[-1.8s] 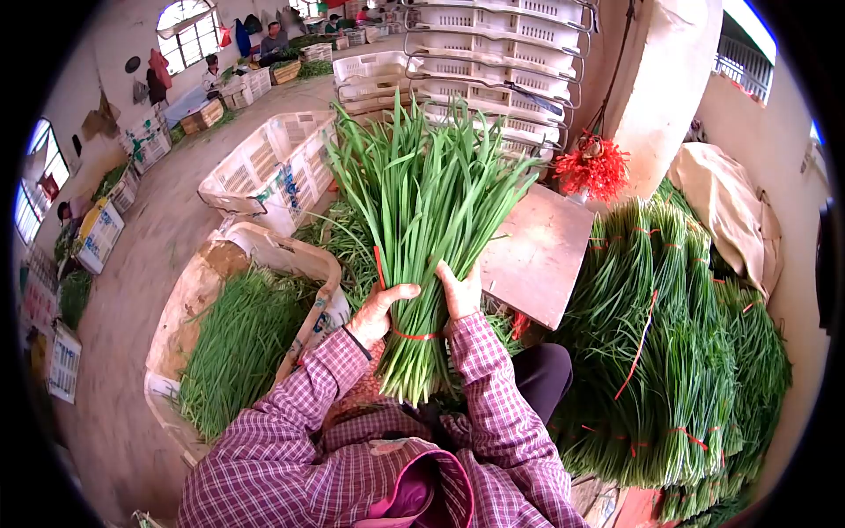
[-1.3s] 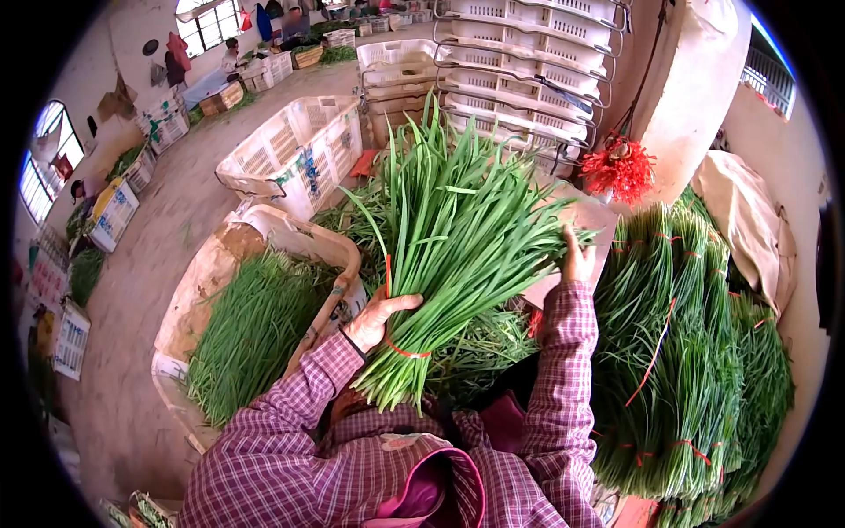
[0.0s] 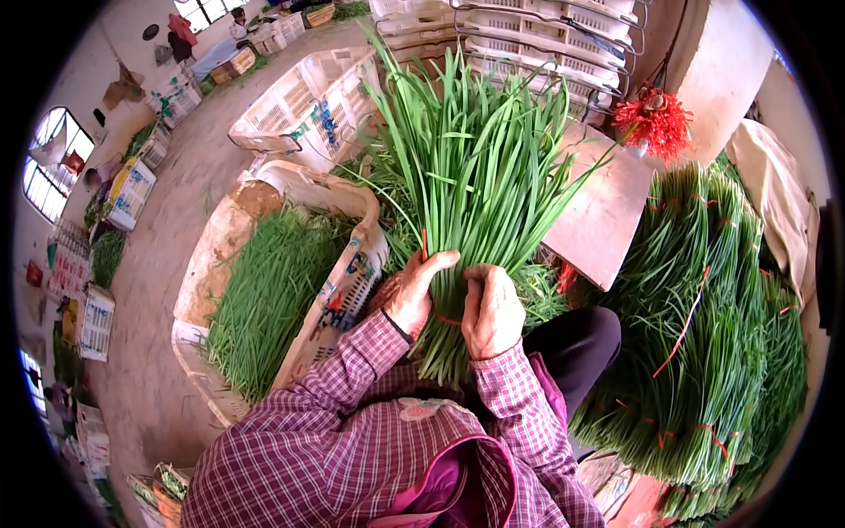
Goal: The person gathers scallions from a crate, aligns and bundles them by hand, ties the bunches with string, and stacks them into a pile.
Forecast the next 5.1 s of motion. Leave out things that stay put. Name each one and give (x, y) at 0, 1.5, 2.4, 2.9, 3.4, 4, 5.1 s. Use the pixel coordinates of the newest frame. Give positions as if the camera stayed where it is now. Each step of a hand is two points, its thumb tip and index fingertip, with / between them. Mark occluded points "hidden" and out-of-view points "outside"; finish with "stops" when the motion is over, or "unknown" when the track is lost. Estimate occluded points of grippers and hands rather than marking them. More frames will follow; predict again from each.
tied scallion bundle: (465, 218) (455, 227) (469, 202) (572, 199) (679, 237) (747, 257) (750, 297)
left hand: (448, 256)/(455, 244) (432, 258)/(447, 259) (437, 211)/(448, 204) (566, 261)/(559, 209) (681, 294)/(680, 230) (755, 331)/(766, 266) (621, 283)/(639, 248)
right hand: (479, 282)/(476, 273) (441, 295)/(442, 285) (484, 282)/(514, 241) (515, 272)/(557, 232) (618, 309)/(641, 262) (709, 321)/(716, 283) (745, 233)/(748, 234)

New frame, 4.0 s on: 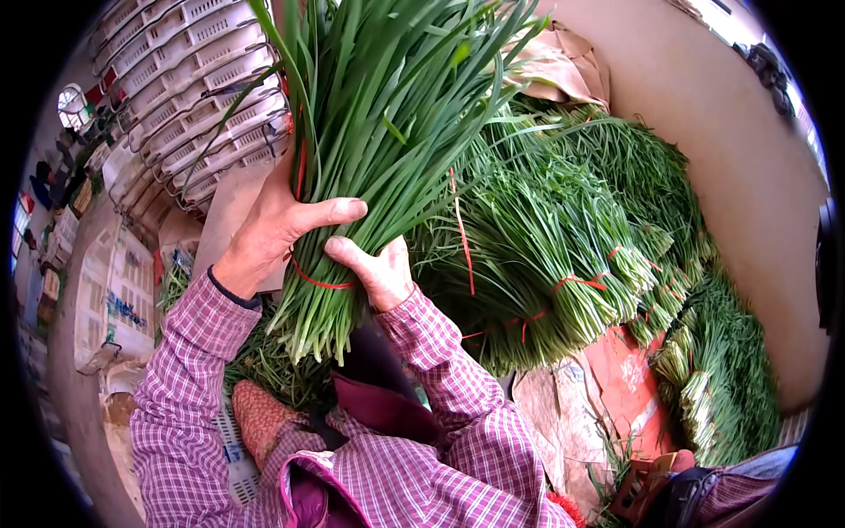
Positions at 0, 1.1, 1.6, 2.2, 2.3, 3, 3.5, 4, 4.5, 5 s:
tied scallion bundle: (359, 152) (510, 151) (531, 149) (533, 148) (532, 151) (523, 148) (516, 152) stops
red tying string: hidden hidden hidden hidden hidden hidden hidden hidden (363, 229) (331, 193)
left hand: (356, 213)/(347, 145) (319, 272)/(316, 232) (314, 261)/(306, 232) (325, 258)/(313, 234) (327, 260)/(315, 235) (324, 259)/(317, 231) (293, 259)/(288, 240) (291, 260)/(290, 239) (290, 260)/(289, 240) (297, 266)/(286, 247)
right hand: (329, 250)/(339, 207) (449, 113)/(459, 110) (474, 120)/(483, 96) (482, 128)/(484, 104) (481, 129)/(483, 105) (485, 148)/(488, 128) (362, 250)/(362, 251) (353, 252)/(361, 253) (361, 244)/(361, 248) (327, 200)/(325, 199)

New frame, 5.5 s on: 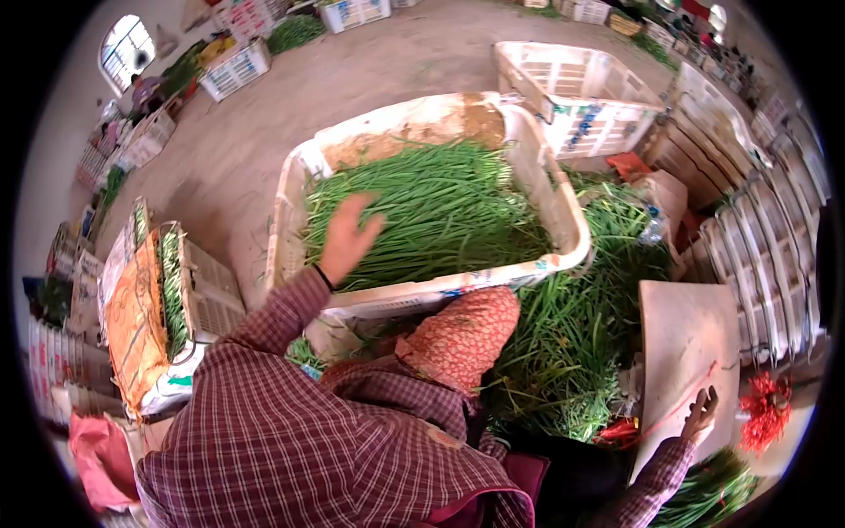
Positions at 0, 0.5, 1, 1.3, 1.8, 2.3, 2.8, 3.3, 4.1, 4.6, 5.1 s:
red tying string: (687, 393) (676, 370) stops
white crate of loose scallions: (425, 211) (412, 226) (407, 232) (405, 232) (407, 228) (413, 216) stops
untied bunch of scallions: hidden hidden hidden hidden (366, 251) (382, 215) (389, 217) (390, 215) (405, 227) (380, 215) (368, 226)
left hand: (382, 225)/(377, 201) (288, 241)/(276, 230) (286, 241)/(274, 232) (286, 241)/(275, 232) (287, 240)/(274, 231) (335, 226)/(328, 209) (360, 201)/(368, 201) (361, 194)/(367, 192) (363, 189)/(374, 181) (357, 182)/(366, 184) (370, 196)/(372, 182)
right hand: (702, 390)/(708, 386) (385, 260)/(385, 229) (368, 296)/(353, 255) (373, 290)/(352, 252) (374, 281)/(361, 246) (411, 235)/(423, 197) (405, 216)/(426, 182) (394, 166)/(415, 152) (417, 190)/(416, 186) (383, 163)/(382, 167) (360, 216)/(364, 172)

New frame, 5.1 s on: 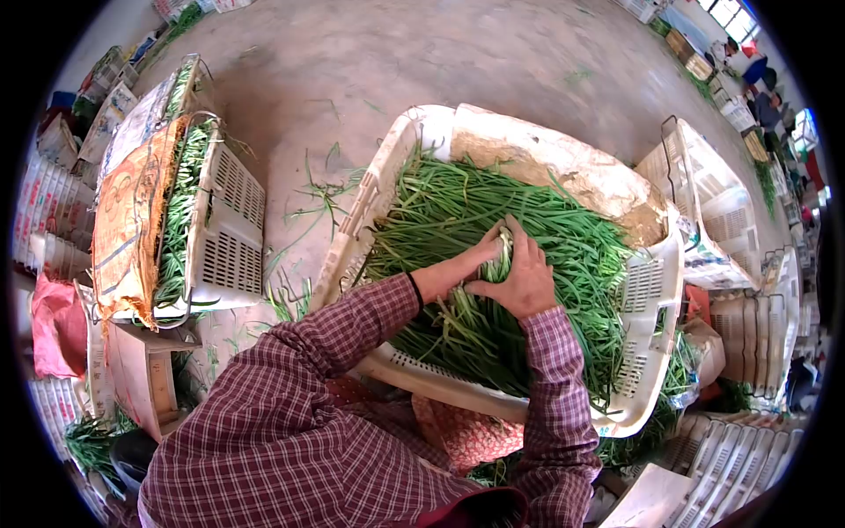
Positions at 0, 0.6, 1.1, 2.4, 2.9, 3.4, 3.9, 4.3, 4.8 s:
untied bunch of scallions: (478, 297) (537, 313) (542, 316) (701, 447) outside (550, 497) (553, 479) (567, 487) (573, 477)
left hand: (502, 263)/(503, 225) (507, 282)/(501, 245) (514, 312)/(514, 252) (454, 352)/(497, 312) (653, 527)/(681, 479) (539, 514)/(544, 505) (528, 515)/(530, 512) (517, 514)/(531, 497) (491, 503)/(528, 475)
right hand: (478, 285)/(512, 226) (533, 265)/(560, 232) (540, 274)/(567, 242) unknown

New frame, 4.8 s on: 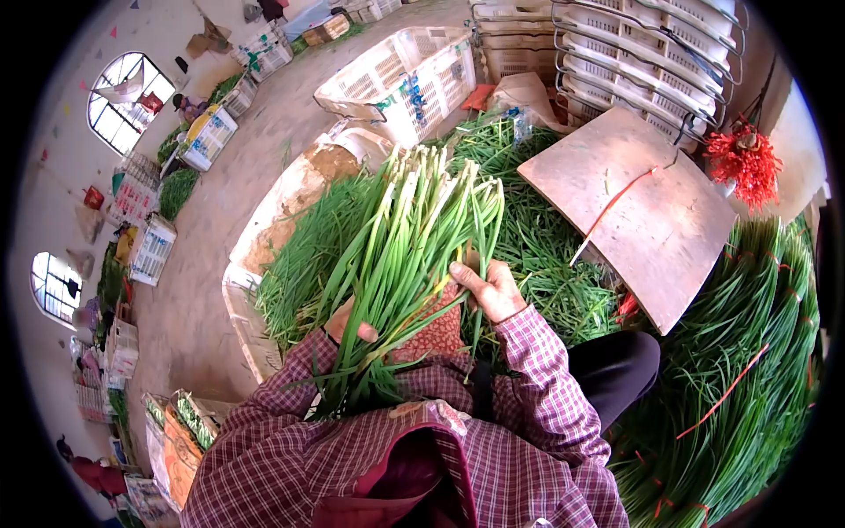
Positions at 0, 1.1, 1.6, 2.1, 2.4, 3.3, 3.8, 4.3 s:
untied bunch of scallions: (403, 261) (376, 266) (376, 268) (380, 268) (381, 269) (375, 278) (385, 279) (398, 276)
left hand: (368, 337)/(392, 301) (335, 347)/(355, 344) (332, 352)/(352, 347) (334, 349)/(355, 345) (335, 353)/(356, 348) (320, 354)/(346, 341) (320, 350)/(348, 337) (326, 346)/(353, 331)
right hand: (454, 264)/(457, 263) (500, 249)/(516, 229) (563, 205)/(568, 203) (481, 285)/(480, 255) (485, 282)/(492, 272) (551, 223)/(563, 201) (451, 243)/(462, 235) (545, 182)/(549, 179)

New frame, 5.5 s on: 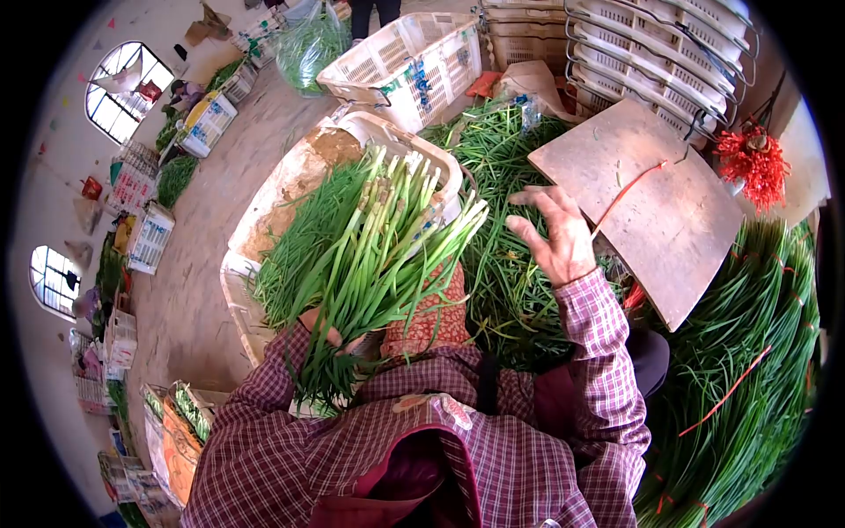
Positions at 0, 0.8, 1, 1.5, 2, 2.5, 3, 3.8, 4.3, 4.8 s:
untied bunch of scallions: (380, 264) (393, 259) (395, 258) (410, 254) (405, 266) (417, 271) (420, 286) (422, 296) (434, 305) (433, 305)
left hand: (337, 342)/(365, 328) (369, 320)/(378, 311) (376, 324)/(383, 299) (377, 330)/(379, 282) (373, 345)/(383, 278) (376, 350)/(382, 267) (384, 344)/(395, 283) (385, 352)/(399, 298) (384, 355)/(391, 327) (385, 356)/(393, 328)
right hand: (513, 221)/(521, 203) (478, 225)/(490, 217) (437, 239)/(454, 228) (521, 200)/(534, 201) (487, 224)/(492, 220) (533, 219)/(519, 218) (480, 230)/(491, 211) (479, 233)/(481, 222) (493, 230)/(500, 213) (531, 194)/(539, 183)

